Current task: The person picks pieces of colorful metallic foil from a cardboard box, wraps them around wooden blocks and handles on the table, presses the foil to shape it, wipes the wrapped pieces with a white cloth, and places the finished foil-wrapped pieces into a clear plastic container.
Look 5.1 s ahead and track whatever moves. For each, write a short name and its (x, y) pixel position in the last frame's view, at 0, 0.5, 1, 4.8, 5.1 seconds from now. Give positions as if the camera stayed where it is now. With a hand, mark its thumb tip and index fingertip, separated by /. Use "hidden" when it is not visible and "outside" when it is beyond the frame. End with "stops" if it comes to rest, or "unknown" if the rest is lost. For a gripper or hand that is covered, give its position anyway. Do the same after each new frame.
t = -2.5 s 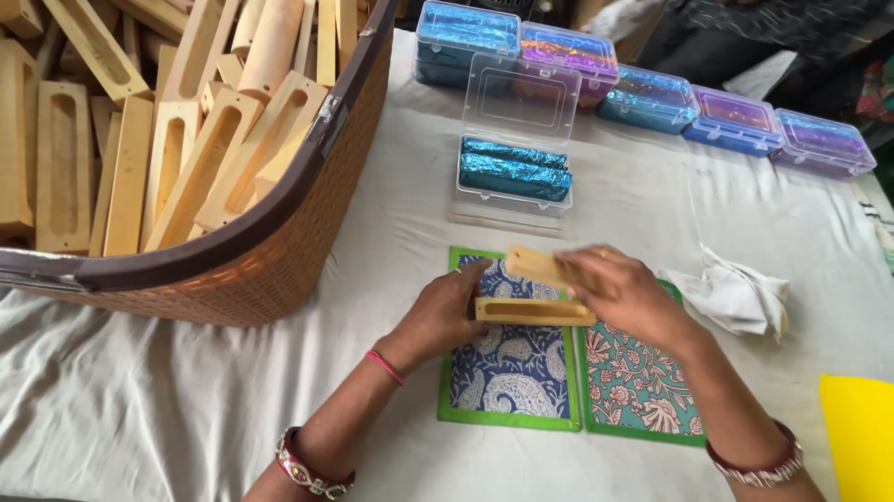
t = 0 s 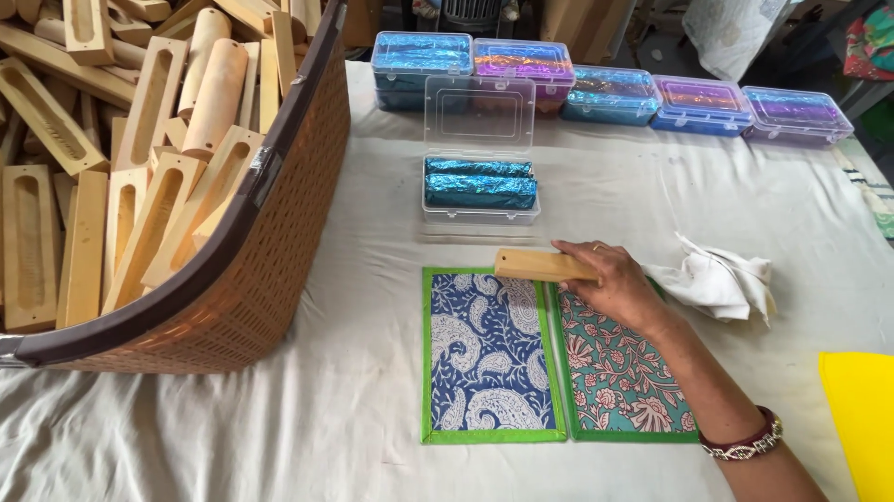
plain wooden block with small hole: (545, 265) (557, 252) (537, 281) hidden (571, 287)
right hand: (561, 288)/(550, 241) (567, 274)/(561, 228) (559, 300)/(553, 234) outside outside

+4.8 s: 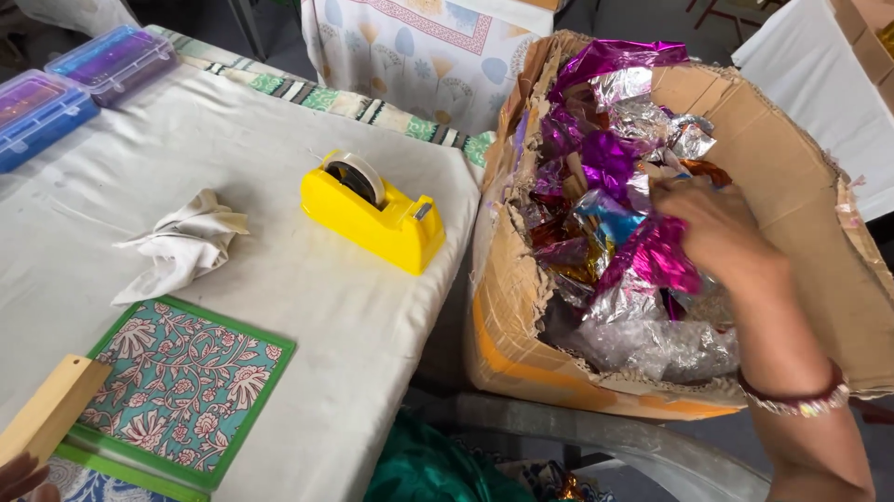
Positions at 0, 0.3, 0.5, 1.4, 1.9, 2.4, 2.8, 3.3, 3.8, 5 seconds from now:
large orange foil sheet: hidden hidden hidden hidden (565, 238) (671, 219) (698, 140) (587, 356) hidden (665, 368)
purple and silver foil sheet: hidden hidden hidden hidden hidden hidden hidden (689, 195) (628, 266) (617, 311)
right hand: (684, 223)/(653, 214) (610, 254)/(571, 251) (669, 265)/(635, 256) (673, 264)/(650, 242) (649, 268)/(644, 250) (632, 260)/(626, 236) (872, 222)/(835, 168) (607, 331)/(616, 285) (687, 337)/(689, 317) (570, 290)/(640, 190)

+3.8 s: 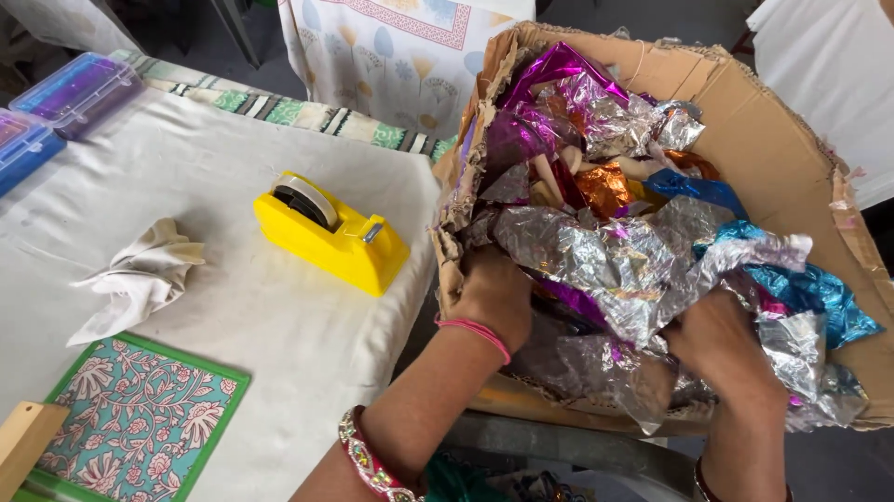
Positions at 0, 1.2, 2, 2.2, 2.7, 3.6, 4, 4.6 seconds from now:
crumpled orange and silver foil: hidden (534, 176) (658, 190) (582, 229) (588, 247) stops
small silver and orange foil piece: hidden hidden hidden hidden hidden hidden (582, 133) (460, 190)
purple and silver foil sheet: (608, 265) (530, 341) stops
left hand: (519, 303)/(514, 298) (458, 210)/(474, 193) (539, 217)/(557, 209) (598, 280)/(621, 253) (503, 246)/(522, 216) (179, 352)/(189, 329) (331, 295)/(327, 263) (393, 198)/(399, 171)
right hand: (682, 333)/(685, 311) (527, 302)/(594, 191) (685, 226)/(732, 171) (644, 260)/(641, 222) (650, 268)/(638, 204) (538, 188)/(538, 175) (621, 100)/(608, 88) (514, 173)/(508, 135)

